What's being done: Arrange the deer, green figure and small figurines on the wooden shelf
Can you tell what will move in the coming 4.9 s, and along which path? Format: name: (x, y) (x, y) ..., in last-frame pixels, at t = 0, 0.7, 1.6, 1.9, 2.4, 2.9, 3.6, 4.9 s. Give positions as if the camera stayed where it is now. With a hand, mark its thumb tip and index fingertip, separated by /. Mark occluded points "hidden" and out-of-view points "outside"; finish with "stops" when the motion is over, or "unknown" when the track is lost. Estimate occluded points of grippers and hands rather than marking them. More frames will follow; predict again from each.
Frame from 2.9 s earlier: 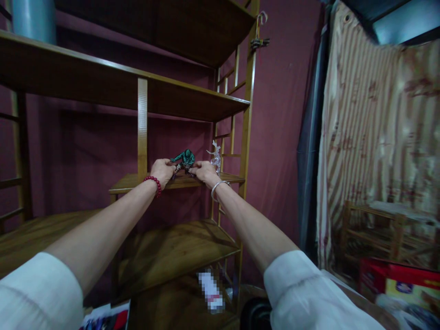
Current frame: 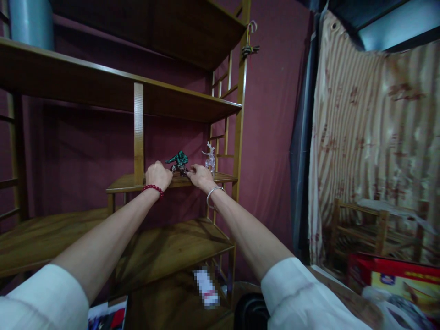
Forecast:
left hand: (166, 171)/(165, 169) (161, 185)/(170, 185) (143, 258)/(154, 258) (124, 308)/(135, 309) outside outside outside outside
right hand: (188, 173)/(189, 170) (192, 179)/(190, 174) (155, 254)/(149, 250) (136, 306)/(127, 305) outside outside outside outside

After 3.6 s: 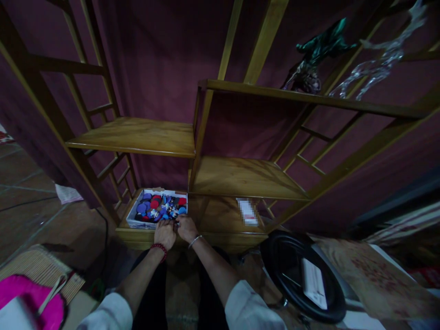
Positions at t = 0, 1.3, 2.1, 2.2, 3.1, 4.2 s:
left hand: (175, 224)/(176, 225) (171, 218)/(172, 217) (170, 219)/(171, 212) (170, 219)/(172, 213) (170, 218)/(173, 215) (172, 213)/(172, 215)
right hand: (179, 225)/(175, 223) (173, 218)/(171, 219) (173, 213)/(171, 210) stops

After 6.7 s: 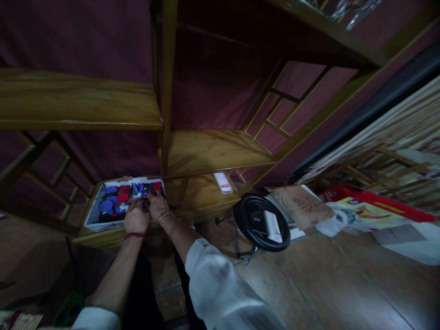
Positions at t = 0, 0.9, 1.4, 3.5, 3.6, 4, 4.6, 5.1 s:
small white and purple figurine: (124, 208) (124, 208) hidden (147, 195) stops
left hand: (145, 204)/(145, 202) (145, 209)/(143, 205) (133, 207)/(132, 201) (129, 197)/(125, 193) unknown

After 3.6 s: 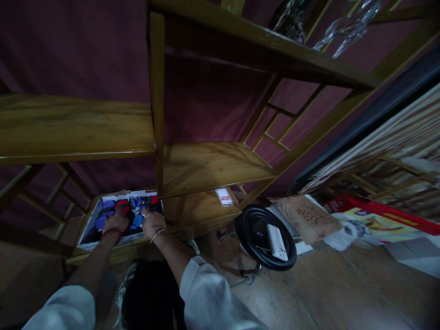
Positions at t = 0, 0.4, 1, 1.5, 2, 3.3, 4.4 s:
small white and purple figurine: (144, 212) (145, 214) (145, 214) (145, 214) (144, 214) (143, 216) (138, 227)

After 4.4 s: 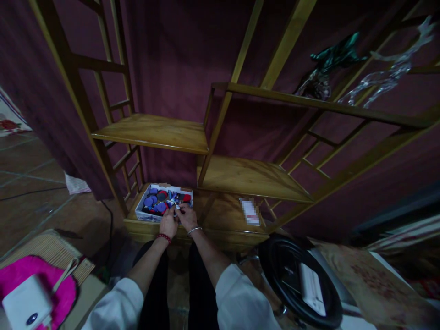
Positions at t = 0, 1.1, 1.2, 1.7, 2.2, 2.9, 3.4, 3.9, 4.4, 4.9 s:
small white and purple figurine: (176, 209) (171, 203) (170, 202) (165, 200) (165, 200) (166, 201) (171, 201) (173, 201) (176, 203) (178, 202)
left hand: (175, 217)/(176, 206) (171, 209)/(173, 199) (170, 208)/(172, 199) (165, 207)/(166, 197) (163, 206)/(163, 197) (165, 205)/(166, 199) (167, 203)/(169, 199) (169, 204)/(171, 200) (172, 206)/(174, 203) (172, 205)/(174, 204)

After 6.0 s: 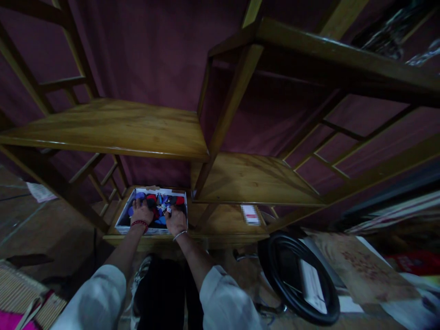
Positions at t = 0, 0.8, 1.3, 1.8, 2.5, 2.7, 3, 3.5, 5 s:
small white and purple figurine: (168, 210) (168, 210) (168, 210) (168, 210) (169, 210) (168, 209) (168, 209) (168, 210) (170, 221)
black round figurine base: hidden hidden hidden hidden hidden hidden hidden (138, 201) (152, 225)
left hand: (151, 210)/(145, 201) (152, 209)/(145, 202) (154, 210)/(146, 205) (153, 210)/(145, 203) (151, 208)/(145, 203) (150, 207)/(145, 201) (148, 208)/(142, 202) (141, 203)/(142, 202) (155, 224)/(157, 217)
right hand: (168, 212)/(169, 210) (168, 213)/(169, 210) (168, 213)/(169, 210) (168, 213)/(169, 210) (168, 212)/(169, 210) (168, 212)/(169, 209) (168, 212)/(169, 211) (168, 213)/(169, 210) (168, 224)/(166, 221)

